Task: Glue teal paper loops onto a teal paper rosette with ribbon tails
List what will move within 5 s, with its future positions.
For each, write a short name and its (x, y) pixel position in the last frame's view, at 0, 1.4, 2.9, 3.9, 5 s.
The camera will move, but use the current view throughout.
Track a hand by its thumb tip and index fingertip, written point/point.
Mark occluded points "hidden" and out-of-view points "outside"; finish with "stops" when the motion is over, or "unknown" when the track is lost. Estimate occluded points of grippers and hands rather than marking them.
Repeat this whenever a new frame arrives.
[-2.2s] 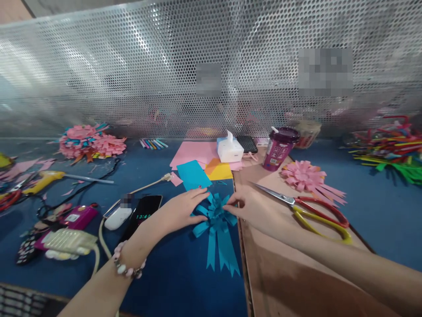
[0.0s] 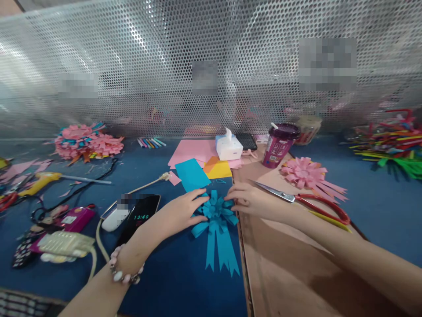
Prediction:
teal paper loop: (200, 229) (200, 229) (200, 229) (196, 218) hidden
left hand: (206, 219)/(211, 198) (207, 220)/(210, 197) (205, 212)/(201, 200) (202, 220)/(191, 219) (198, 194)/(208, 194)
right hand: (230, 207)/(225, 201) (231, 226)/(238, 223) (238, 196)/(231, 192) (238, 197)/(229, 193) (235, 207)/(226, 203)

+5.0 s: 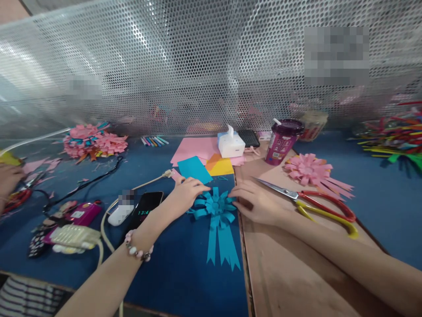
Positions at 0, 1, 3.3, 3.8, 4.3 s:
yellow hot glue gun: (50, 177) (50, 177) (50, 177) (88, 163) (110, 154)
right hand: (236, 203)/(227, 199) (236, 210)/(237, 208) (237, 210)/(230, 207) (238, 208)/(232, 206) (247, 168)/(242, 170)

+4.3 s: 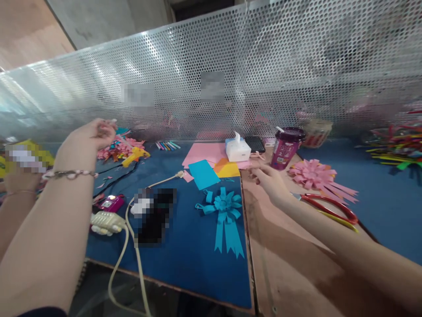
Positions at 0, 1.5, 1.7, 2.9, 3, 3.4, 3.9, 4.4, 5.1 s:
yellow hot glue gun: (135, 156) (217, 133) (226, 134) (230, 184) (230, 184) (229, 184) (228, 183) (226, 183) (253, 115)
teal paper loop: hidden (181, 156) (178, 157) (185, 177) (185, 177) (185, 177) (184, 177) (184, 177) (167, 155)
left hand: (111, 118)/(120, 120) (181, 150)/(191, 152) (178, 157)/(183, 147) (180, 178)/(182, 169) (180, 179)/(181, 170) (179, 179)/(180, 173) (178, 179)/(179, 172) (178, 179)/(178, 172) (162, 162)/(157, 153)
right hand: (251, 170)/(247, 172) (199, 145)/(202, 144) (204, 153)/(207, 148) (213, 200)/(219, 205) (214, 201)/(219, 205) (216, 204)/(218, 207) (216, 207)/(219, 210) (215, 209)/(220, 214) (234, 117)/(225, 126)

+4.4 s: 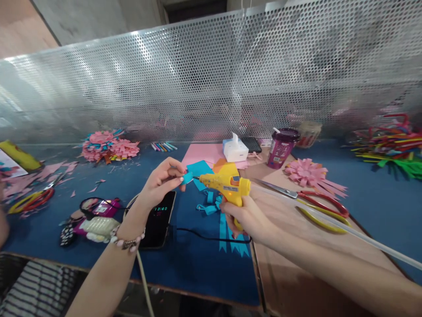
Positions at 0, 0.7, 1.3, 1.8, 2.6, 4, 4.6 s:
teal paper rosette: (220, 204) (220, 204) (220, 204) (220, 204) (228, 204) (224, 192) (224, 193)
yellow hot glue gun: (226, 183) (253, 115) (177, 149) (130, 169) stops
teal paper loop: (188, 178) (171, 155) (165, 147) (171, 152) (207, 185) (213, 196) (215, 196)
left hand: (182, 179)/(182, 173) (166, 162)/(161, 154) (162, 157)/(158, 150) (170, 162)/(169, 156) (202, 185)/(202, 186) (212, 194)/(211, 195) (213, 197)/(211, 197)
right hand: (221, 208)/(226, 213) (238, 118)/(228, 126) unknown

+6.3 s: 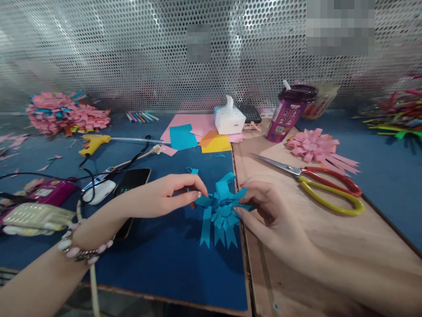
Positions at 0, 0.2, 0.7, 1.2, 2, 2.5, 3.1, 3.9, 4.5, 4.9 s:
teal paper rosette: (226, 209) (224, 209) (222, 210) (222, 209) (227, 202) (226, 210) (225, 209) (225, 207) (226, 205) (232, 217)
teal paper loop: (204, 201) (204, 202) (204, 205) (204, 204) (212, 185) (205, 199) (205, 201) (207, 197) (205, 196) (212, 232)
left hand: (200, 194)/(204, 199) (200, 195)/(206, 200) (200, 197)/(207, 203) (202, 195)/(209, 196) (204, 189)/(209, 177) (206, 202)/(203, 203) (206, 203)/(202, 207) (205, 205)/(208, 203) (211, 206)/(210, 200) (204, 182)/(216, 196)
right hand: (240, 209)/(241, 189) (239, 209)/(240, 189) (237, 211)/(238, 193) (238, 211)/(238, 193) (244, 201)/(248, 188) (242, 214)/(248, 203) (240, 214)/(244, 201) (241, 209)/(245, 197) (242, 207)/(245, 196) (260, 230)/(258, 242)

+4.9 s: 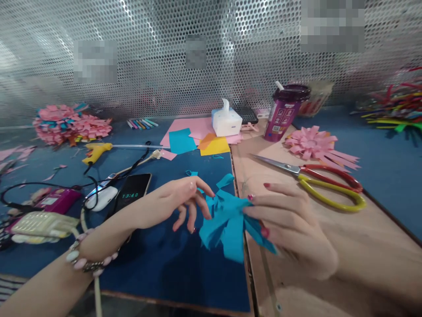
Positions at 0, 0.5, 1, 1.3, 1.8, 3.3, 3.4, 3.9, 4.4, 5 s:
teal paper rosette: (229, 217) (228, 217) (227, 215) (225, 216) (224, 221) (222, 207) stops
teal paper loop: (210, 232) (206, 240) (204, 235) (202, 235) (200, 225) (210, 185) (210, 185) (210, 190) (210, 188) (213, 187)
left hand: (199, 184)/(214, 197) (218, 224)/(229, 194) (221, 222)/(227, 194) (221, 221)/(226, 195) (211, 185)/(220, 187) (215, 194)/(207, 209) (214, 193)/(205, 209) (221, 208)/(219, 204) (220, 206)/(216, 206) (221, 204)/(218, 178)

